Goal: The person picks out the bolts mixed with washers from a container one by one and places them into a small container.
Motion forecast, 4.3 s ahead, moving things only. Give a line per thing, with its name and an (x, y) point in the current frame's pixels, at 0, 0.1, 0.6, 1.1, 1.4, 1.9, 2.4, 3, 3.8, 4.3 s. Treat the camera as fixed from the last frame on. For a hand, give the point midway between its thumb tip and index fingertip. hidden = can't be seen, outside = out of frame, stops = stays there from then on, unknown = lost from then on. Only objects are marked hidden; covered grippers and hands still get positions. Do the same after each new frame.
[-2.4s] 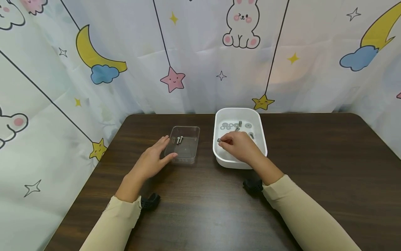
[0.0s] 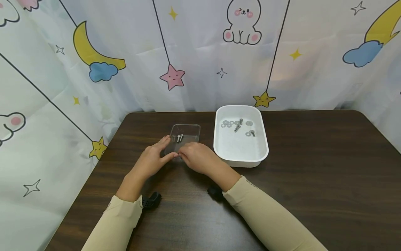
right hand: (180, 156) (180, 156) (183, 154) (209, 139) (237, 130) (243, 132) (243, 134) (242, 134) (241, 137) (241, 139)

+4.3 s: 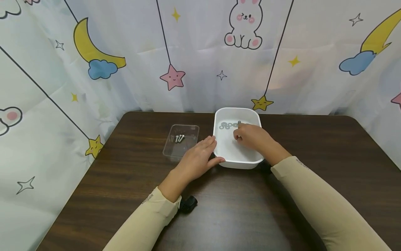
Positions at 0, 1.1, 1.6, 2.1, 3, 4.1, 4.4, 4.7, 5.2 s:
silver bolt: (238, 137) (234, 138) (230, 138) (232, 140) (230, 141) (229, 144) (230, 143) (230, 141) (230, 140)
left hand: (221, 151) (221, 152) (221, 152) (221, 152) (221, 152) (220, 151) (208, 148) (185, 143) (174, 143)
right hand: (239, 141) (234, 142) (231, 142) (231, 139) (230, 142) (231, 144) (231, 145) (233, 143) (232, 142)

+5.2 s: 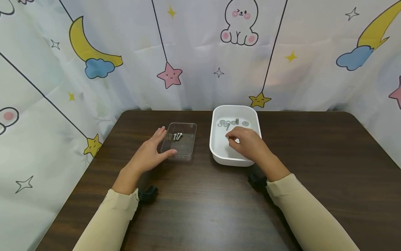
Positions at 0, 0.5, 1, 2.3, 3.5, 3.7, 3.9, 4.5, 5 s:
silver bolt: (227, 137) (226, 136) (203, 140) (181, 152) hidden hidden hidden hidden (190, 141)
right hand: (230, 139) (227, 138) (204, 140) (181, 152) (180, 153) (180, 154) (180, 154) (181, 153) (213, 126)

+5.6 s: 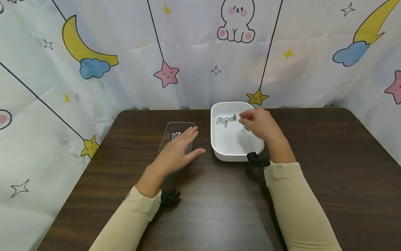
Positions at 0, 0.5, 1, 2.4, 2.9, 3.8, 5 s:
silver bolt: (245, 130) (245, 130) (245, 130) (240, 127) (234, 132) (223, 140) (222, 137)
left hand: (201, 142) (219, 145) (219, 144) (219, 143) (219, 144) (218, 143) (167, 143)
right hand: (242, 118) (240, 117) (236, 119) (233, 123) (236, 129) (224, 140) (223, 137)

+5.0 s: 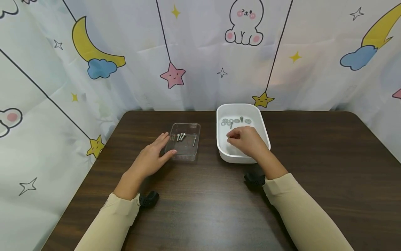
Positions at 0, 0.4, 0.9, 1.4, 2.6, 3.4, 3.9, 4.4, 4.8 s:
silver bolt: (229, 139) (224, 133) (202, 134) (184, 146) (183, 153) hidden hidden hidden hidden
right hand: (229, 139) (224, 134) (202, 134) (184, 146) (184, 152) stops

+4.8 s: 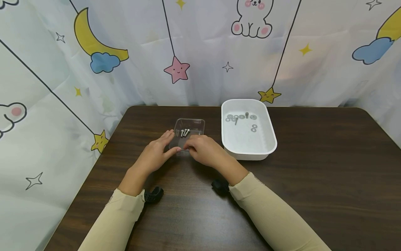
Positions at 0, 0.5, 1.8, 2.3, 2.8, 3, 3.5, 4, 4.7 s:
right hand: (187, 149) (189, 147) (246, 127) (246, 128) (243, 120) (240, 113) (236, 120) (237, 124) (241, 117)

